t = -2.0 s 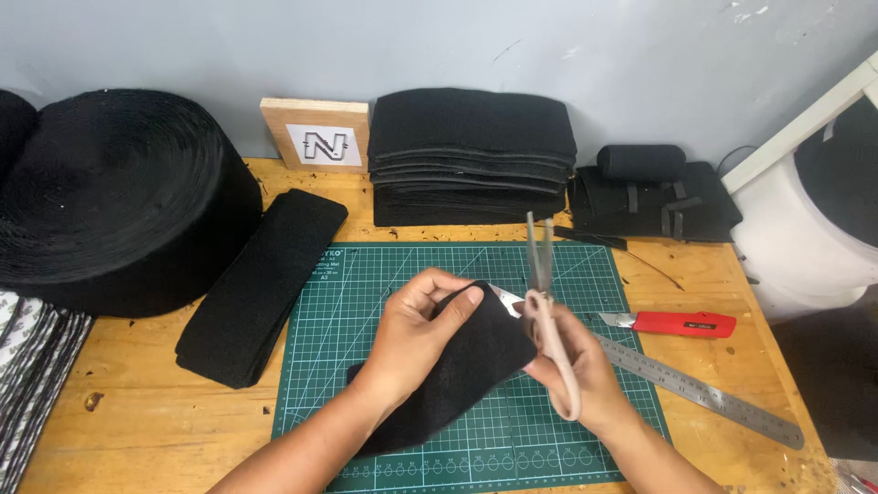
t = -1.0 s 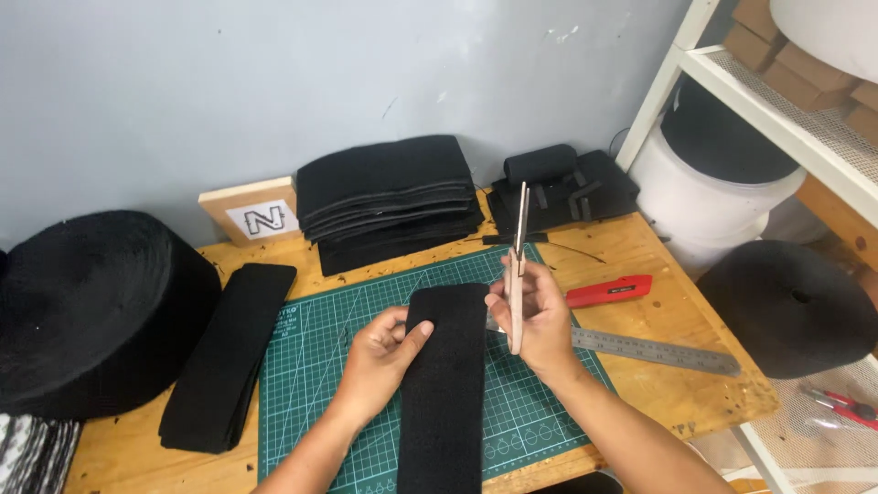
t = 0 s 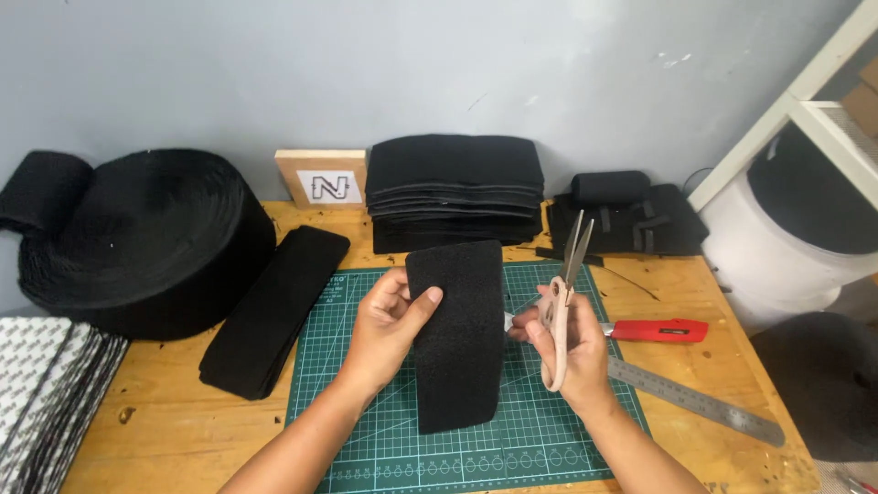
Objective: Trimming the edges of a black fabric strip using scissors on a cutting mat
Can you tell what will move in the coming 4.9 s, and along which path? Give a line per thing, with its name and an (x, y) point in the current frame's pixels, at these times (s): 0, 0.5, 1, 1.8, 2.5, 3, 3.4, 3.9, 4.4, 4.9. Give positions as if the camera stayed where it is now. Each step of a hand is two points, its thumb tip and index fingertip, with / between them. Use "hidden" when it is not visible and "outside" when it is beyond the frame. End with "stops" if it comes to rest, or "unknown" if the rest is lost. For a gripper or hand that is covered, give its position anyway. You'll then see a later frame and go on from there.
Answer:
black fabric strip: (457, 338) (471, 369) (460, 393) (449, 388) (442, 384) stops
scissors with pale pink handles: (562, 298) (563, 297) (524, 320) (519, 305) (509, 337) (505, 344) stops
left hand: (435, 293)/(432, 286) (464, 316)/(466, 306) (472, 316)/(485, 311) (467, 316)/(461, 299) (462, 311)/(456, 297) (466, 318)/(461, 301) stops
right hand: (531, 324)/(542, 288) (524, 329)/(539, 290) (497, 349)/(511, 309) (496, 343)/(497, 307) (503, 379)/(489, 331) (503, 389)/(489, 339) stops

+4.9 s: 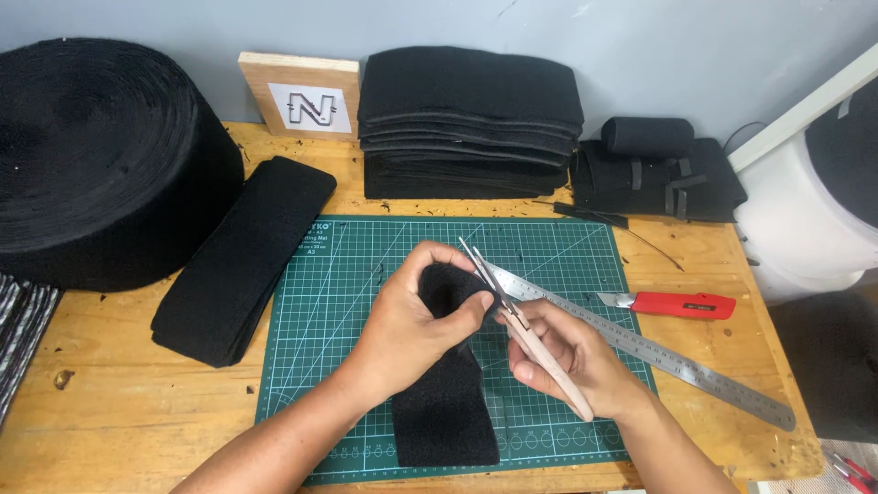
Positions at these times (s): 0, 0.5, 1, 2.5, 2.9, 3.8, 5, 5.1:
black fabric strip: (446, 373) (445, 373) (454, 372) (452, 364) (450, 370) (433, 371) (406, 388) (403, 392)
scissors with pale pink handles: (521, 327) (518, 318) (535, 298) (573, 275) (562, 288) (560, 289) (528, 318) (528, 322)
left hand: (484, 297)/(470, 272) (484, 295)/(470, 272) (465, 271)/(461, 254) (496, 307)/(499, 304) (495, 309)/(505, 301) (491, 278)/(484, 278) (491, 300)/(495, 300) (493, 307)/(499, 304)
right hand: (515, 373)/(502, 322) (509, 365)/(500, 321) (508, 351)/(515, 294) (532, 320)/(553, 270) (523, 323)/(542, 272) (534, 330)/(527, 281) (517, 368)/(503, 310) (518, 369)/(505, 316)

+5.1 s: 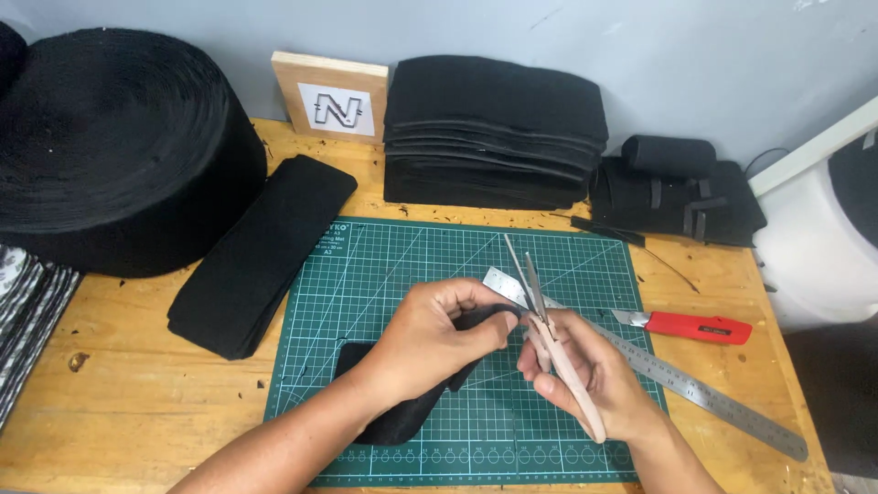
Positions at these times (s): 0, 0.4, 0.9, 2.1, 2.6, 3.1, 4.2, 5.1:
black fabric strip: (418, 398) (418, 398) (419, 396) (418, 396) (419, 394) (420, 391) (475, 381) (464, 372)
scissors with pale pink handles: (547, 335) (540, 347) (535, 347) (532, 346) (531, 346) (541, 323) (642, 293) (620, 295)
left hand: (513, 318)/(519, 315) (512, 323)/(511, 329) (509, 324)/(502, 340) (507, 322)/(500, 341) (507, 320)/(502, 336) (506, 315)/(505, 326) (510, 307)/(514, 302) (500, 289)/(503, 275)
right hand: (536, 382)/(523, 327) (539, 399)/(514, 335) (533, 398)/(512, 335) (527, 395)/(510, 338) (524, 391)/(510, 340) (528, 371)/(518, 331) (577, 329)/(603, 284) (564, 328)/(592, 279)

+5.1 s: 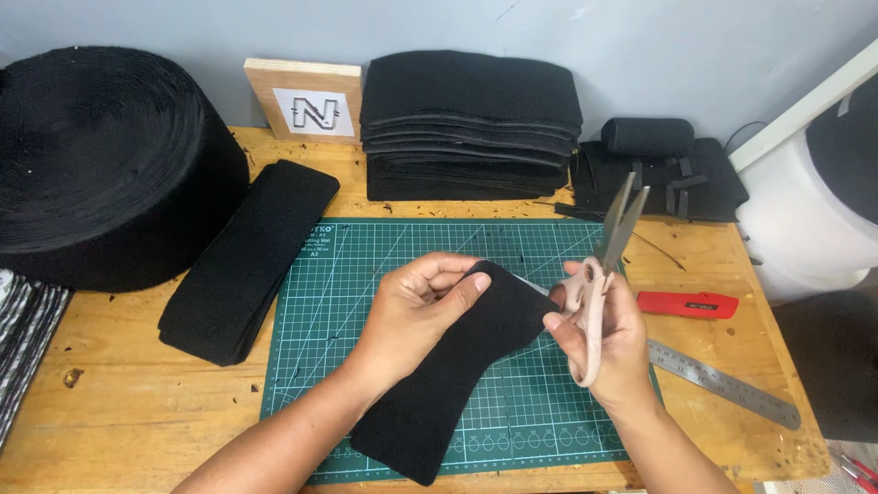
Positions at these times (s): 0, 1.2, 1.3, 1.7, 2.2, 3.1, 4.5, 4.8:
black fabric strip: (453, 364) (437, 385) stops
scissors with pale pink handles: (601, 279) (536, 314) (534, 317) (524, 331) (521, 332) (518, 331) (517, 331) (530, 321)
left hand: (481, 280)/(485, 266) (492, 304)/(494, 304) (490, 306)/(494, 305) (491, 310)/(499, 310) (491, 308)/(494, 313) (490, 306)/(490, 314) (492, 310)/(489, 320) (491, 307)/(493, 311)
right hand: (549, 315)/(574, 265) (528, 362)/(519, 308) (521, 366)/(514, 314) (521, 384)/(505, 322) (513, 387)/(501, 322) (510, 382)/(501, 328) (507, 371)/(499, 332) (524, 372)/(510, 321)

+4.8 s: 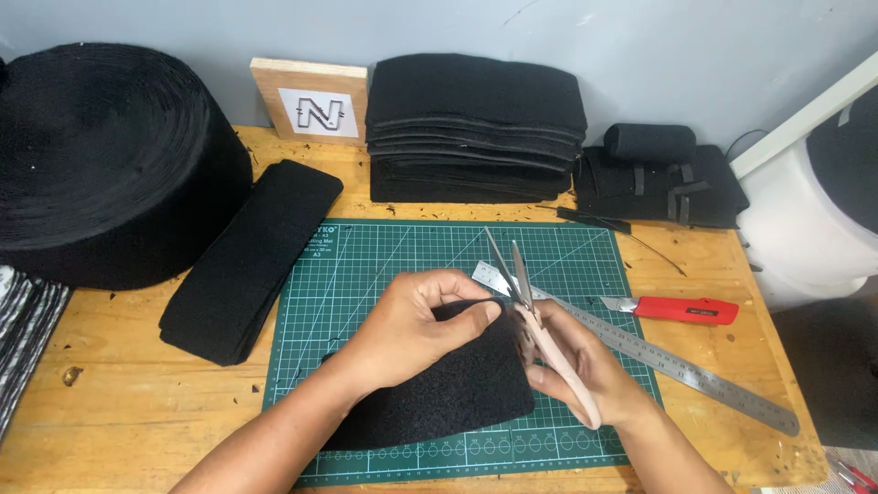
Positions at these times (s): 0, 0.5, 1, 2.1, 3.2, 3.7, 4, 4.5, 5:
black fabric strip: (436, 390) (437, 391) (436, 391) (435, 391) (436, 392) (435, 393) (434, 390) (451, 358) (462, 369)
scissors with pale pink handles: (534, 324) (527, 336) (525, 336) (523, 335) (525, 335) (524, 337) (523, 324) (590, 275) (596, 275)
left hand: (496, 310)/(497, 313) (497, 313)/(499, 316) (495, 310)/(493, 318) (494, 308)/(493, 317) (497, 312)/(497, 317) (497, 311)/(494, 321) (495, 311)/(497, 315) (482, 280)/(486, 256) (477, 277)/(479, 266)
right hand: (527, 375)/(513, 323) (521, 387)/(504, 328) (521, 382)/(508, 330) (518, 384)/(506, 329) (519, 385)/(504, 329) (520, 384)/(506, 330) (516, 374)/(510, 334) (546, 316)/(565, 268) (556, 303)/(587, 259)

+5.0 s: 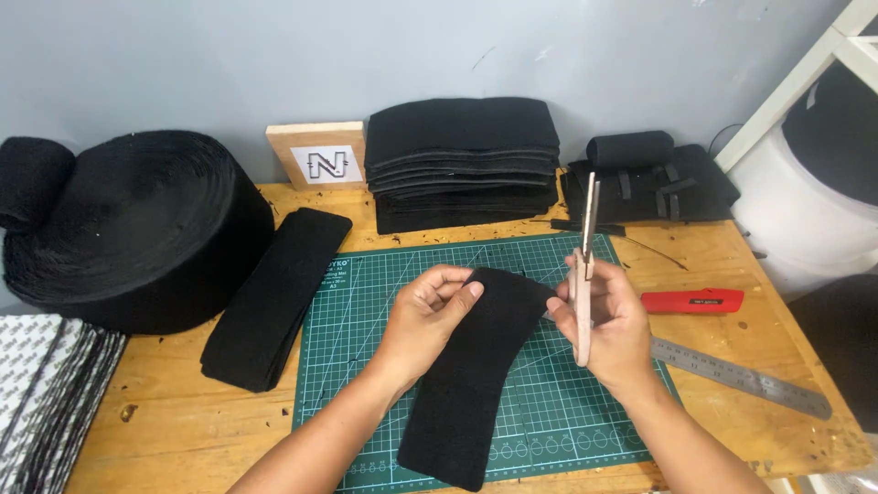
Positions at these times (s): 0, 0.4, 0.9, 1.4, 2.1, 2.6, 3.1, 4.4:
black fabric strip: (469, 373) (479, 374) (486, 378) (508, 401) (525, 422) (524, 406) (479, 395) (476, 401)
scissors with pale pink handles: (583, 272) (590, 265) (593, 272) (578, 280) (547, 296) (537, 300) (525, 311) (517, 326)
left hand: (473, 287)/(475, 277) (477, 294)/(477, 262) (471, 285)/(465, 263) (507, 320)/(506, 288) (510, 327)/(508, 324) (501, 309)/(500, 311) (485, 295)/(489, 294) (489, 303)/(492, 308)
right hand: (550, 303)/(573, 259) (554, 298)/(577, 254) (550, 306)/(576, 258) (542, 316)/(558, 269) (522, 331)/(534, 284) (517, 342)/(521, 295) (511, 362)/(506, 312) (505, 374)/(501, 323)

